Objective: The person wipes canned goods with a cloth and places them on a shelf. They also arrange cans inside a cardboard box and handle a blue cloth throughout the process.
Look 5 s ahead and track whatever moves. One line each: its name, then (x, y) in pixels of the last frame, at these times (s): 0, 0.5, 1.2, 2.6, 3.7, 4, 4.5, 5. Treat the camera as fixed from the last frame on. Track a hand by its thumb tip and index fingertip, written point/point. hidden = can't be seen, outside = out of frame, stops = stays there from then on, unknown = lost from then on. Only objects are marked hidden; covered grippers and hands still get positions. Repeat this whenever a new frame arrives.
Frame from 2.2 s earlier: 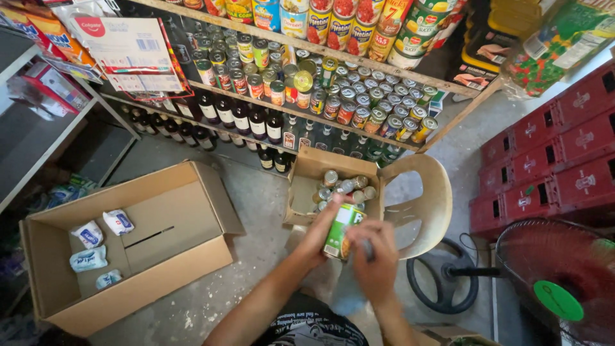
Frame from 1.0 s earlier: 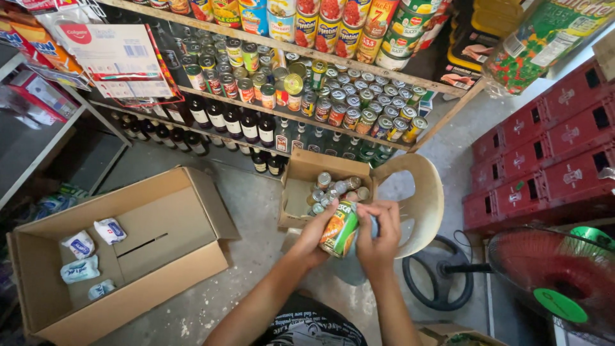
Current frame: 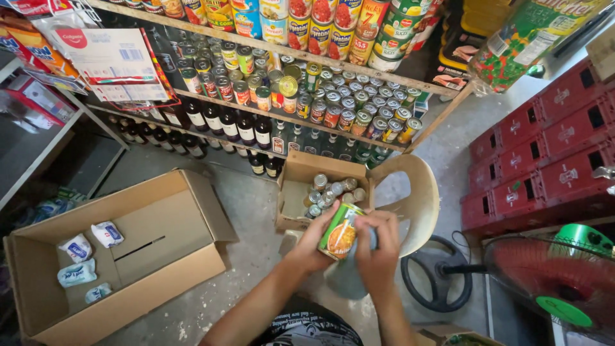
green Fresca tuna can: (341, 231) (338, 225) (337, 232) (306, 6) outside outside outside outside
blue cloth: (350, 271) (346, 282) (345, 275) (284, 95) outside outside outside (350, 4)
left hand: (334, 202)/(356, 210) (323, 201)/(351, 211) (329, 208)/(342, 207) (314, 28)/outside outside outside outside (391, 16)/(401, 12)
right hand: (356, 224)/(355, 221) (345, 234)/(344, 230) (352, 219)/(350, 216) (314, 57)/(327, 31) outside outside outside outside

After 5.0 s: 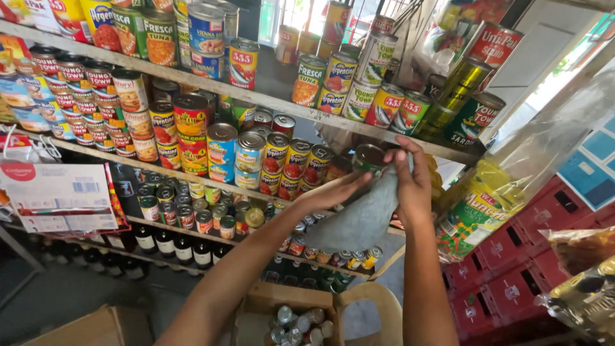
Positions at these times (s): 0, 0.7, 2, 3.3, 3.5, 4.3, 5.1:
blue cloth: (360, 217) (324, 261) (310, 323) (321, 308) (321, 308) (321, 308) hidden
red and yellow 555 can: (384, 106) (384, 106) (384, 106) (384, 106) (398, 99) (397, 106) (282, 46)
left hand: (369, 179)/(373, 169) (327, 234)/(316, 223) outside/(299, 324) (382, 138)/(401, 100) (375, 107)/(392, 79) (394, 123)/(394, 109) (244, 71)/(252, 37)
right hand: (398, 152)/(396, 139) (351, 253)/(356, 234) outside/(315, 334) (393, 148)/(406, 111) (401, 120)/(411, 89) (388, 122)/(416, 97) (284, 51)/(313, 38)

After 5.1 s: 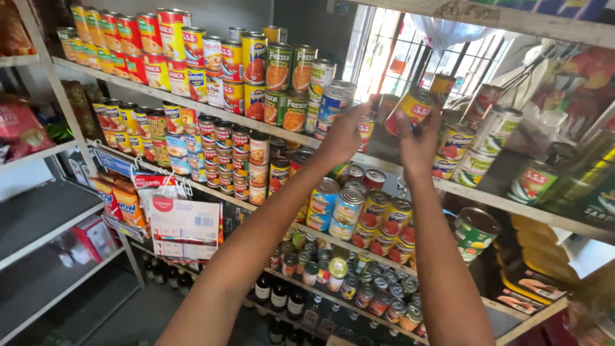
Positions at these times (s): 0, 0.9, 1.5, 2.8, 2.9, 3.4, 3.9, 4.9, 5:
green Fresca tuna can: (417, 144) (417, 144) (417, 144) (417, 144) (417, 144) (411, 142) (410, 138) (502, 172) (500, 169)
red and yellow 555 can: (411, 111) (363, 98) (357, 92) stops
left hand: (357, 129)/(371, 101) (347, 149)/(347, 118) (334, 155)/(342, 121) (403, 154)/(394, 126) (414, 153)/(405, 122) (419, 158)/(395, 125) (417, 153)/(399, 123) (484, 177)/(509, 155) (478, 173)/(505, 156)
right hand: (401, 114)/(428, 103) (357, 110)/(371, 105) (346, 145)/(361, 139) (427, 164)/(428, 147) (453, 169)/(455, 150) (446, 174)/(464, 148) (442, 180)/(467, 159) (482, 187)/(513, 172) (477, 186)/(516, 168)

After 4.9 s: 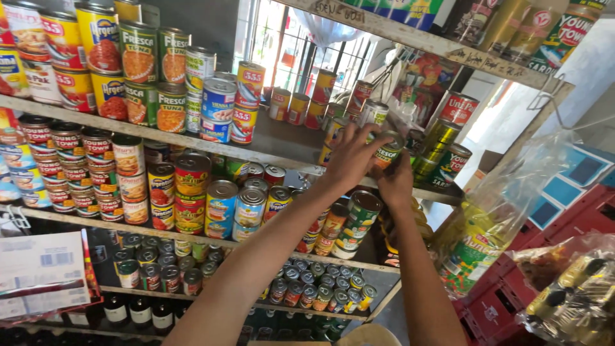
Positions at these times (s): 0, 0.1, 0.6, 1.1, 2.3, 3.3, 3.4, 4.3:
green Fresca tuna can: (386, 154) (384, 152) (380, 150) (374, 160) stops
stack of two yellow Argentina cans: (332, 142) (332, 142) (332, 142) (332, 142) (276, 134) (288, 130) (288, 130) (270, 128)
left hand: (373, 159)/(389, 138) (368, 156)/(387, 139) (372, 155)/(384, 142) (358, 150)/(356, 111) (283, 144)/(259, 114) (299, 133)/(283, 116) (299, 133)/(285, 121) (273, 125)/(272, 100)
right hand: (373, 167)/(394, 151) (369, 167)/(396, 148) (376, 162)/(399, 142) (379, 158)/(393, 136) (285, 154)/(296, 127) (295, 146)/(291, 129) (293, 146)/(291, 128) (268, 137)/(271, 127)

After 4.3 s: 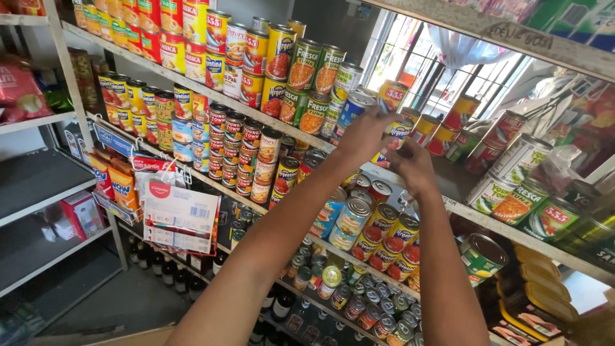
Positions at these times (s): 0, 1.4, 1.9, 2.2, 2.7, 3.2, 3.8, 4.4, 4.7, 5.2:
left hand: (393, 141)/(400, 116) (392, 146)/(395, 121) (389, 145)/(393, 119) (389, 145)/(394, 119) (389, 145)/(391, 116) (389, 145)/(389, 114) (389, 144)/(388, 118) (392, 140)/(385, 115) (396, 135)/(387, 116) (382, 126)/(385, 117)
right hand: (384, 151)/(389, 142) (379, 163)/(392, 143) (377, 165)/(384, 147) (376, 162)/(385, 147) (380, 164)/(386, 141) (379, 165)/(385, 137) (374, 165)/(386, 137) (373, 163)/(383, 143) (371, 162)/(384, 141) (362, 158)/(391, 140)

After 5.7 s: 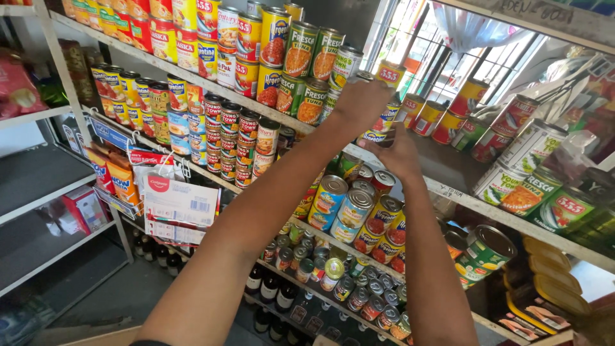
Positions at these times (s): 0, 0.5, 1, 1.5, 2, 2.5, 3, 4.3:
stack of two white and green Young's Town cans: (519, 164) (519, 164) (519, 164) (519, 164) (505, 162) (512, 162) (477, 147) (452, 145)
left hand: (381, 103)/(384, 96) (380, 104)/(385, 93) (374, 111)/(382, 88) (388, 148)/(393, 131) (489, 180)/(461, 137) (516, 173)/(497, 155) (478, 156)/(460, 139) (444, 110)/(463, 102)
right hand: (359, 143)/(387, 130) (359, 143)/(386, 134) (362, 145)/(396, 117) (413, 166)/(442, 138) (497, 203)/(501, 197) (498, 209)/(501, 198) (478, 186)/(480, 176) (432, 173)/(440, 171)

